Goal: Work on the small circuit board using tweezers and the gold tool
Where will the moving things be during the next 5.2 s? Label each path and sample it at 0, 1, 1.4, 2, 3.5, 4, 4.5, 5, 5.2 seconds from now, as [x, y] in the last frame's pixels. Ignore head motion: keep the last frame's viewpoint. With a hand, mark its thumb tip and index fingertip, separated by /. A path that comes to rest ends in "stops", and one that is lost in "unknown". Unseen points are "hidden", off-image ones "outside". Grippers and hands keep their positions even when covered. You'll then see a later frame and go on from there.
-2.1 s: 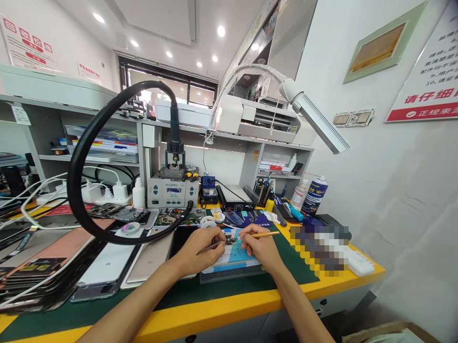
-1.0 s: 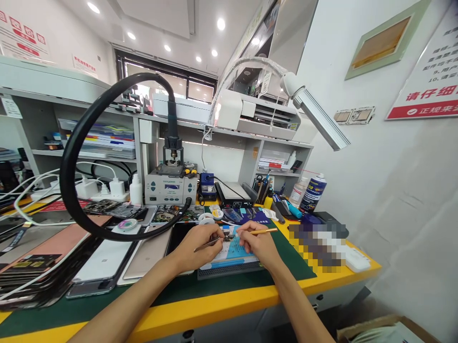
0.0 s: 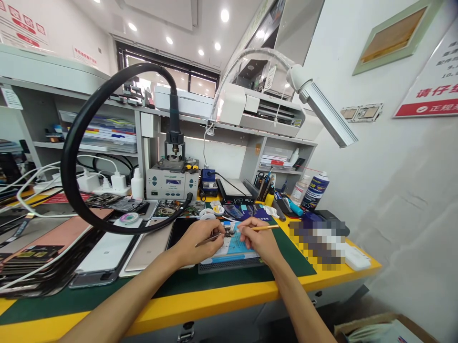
metal tweezers: [210, 239] [209, 240] [210, 239] [210, 238] [208, 240] [205, 234] [201, 229] [207, 219] [206, 223]
gold-handled precision tool: [260, 229] [260, 229] [259, 228] [259, 229] [254, 229] [254, 221] [250, 216] [240, 206] [239, 208]
left hand: [221, 238]/[223, 241] [222, 237]/[223, 240] [221, 238]/[224, 240] [221, 238]/[224, 241] [223, 237]/[223, 241] [225, 235]/[221, 239] [227, 228]/[221, 233] [229, 230]/[224, 232] [225, 233]/[224, 234]
right hand: [240, 228]/[239, 231] [240, 227]/[239, 231] [240, 227]/[240, 231] [240, 227]/[239, 230] [238, 228]/[238, 233] [237, 226]/[239, 229] [234, 224]/[238, 228] [230, 215]/[234, 226] [228, 212]/[235, 224]

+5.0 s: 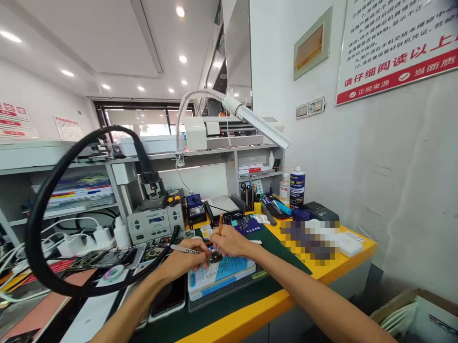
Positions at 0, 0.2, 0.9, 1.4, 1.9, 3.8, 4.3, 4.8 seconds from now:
metal tweezers: [189, 251] [188, 255] [185, 257] [183, 262] [184, 264] [231, 211] stops
gold-handled precision tool: [220, 227] [220, 229] [227, 232] [228, 232] [227, 234] hidden [240, 227] [237, 218]
right hand: [212, 239]/[218, 249] [210, 236]/[219, 247] [211, 234]/[220, 247] [211, 234]/[220, 247] [212, 234]/[222, 244] [230, 212]/[226, 216] [230, 216]/[226, 223] [228, 210]/[222, 219]

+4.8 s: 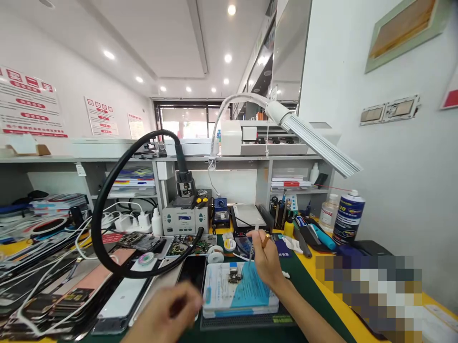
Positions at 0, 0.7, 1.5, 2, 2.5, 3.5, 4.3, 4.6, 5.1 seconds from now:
metal tweezers: [257, 232] [224, 238] [218, 248] [221, 256] [220, 257] [222, 262] [223, 258] [223, 259] [225, 262]
gold-handled precision tool: [264, 243] [265, 243] [261, 258] [261, 256] [262, 257] [261, 260] stops
right hand: [255, 231]/[246, 237] [250, 232]/[246, 256] [239, 250]/[243, 274] [237, 252]/[243, 273] [237, 253]/[243, 274] [236, 255]/[243, 278] stops

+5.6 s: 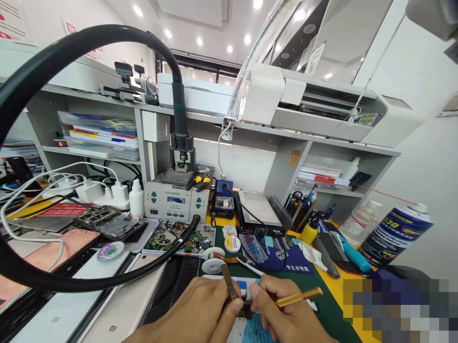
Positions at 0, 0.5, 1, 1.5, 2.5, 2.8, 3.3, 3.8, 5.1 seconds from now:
gold-handled precision tool: [292, 299] [293, 301] [293, 302] [293, 303] [294, 304] [294, 305] [295, 307] [295, 309] [296, 311]

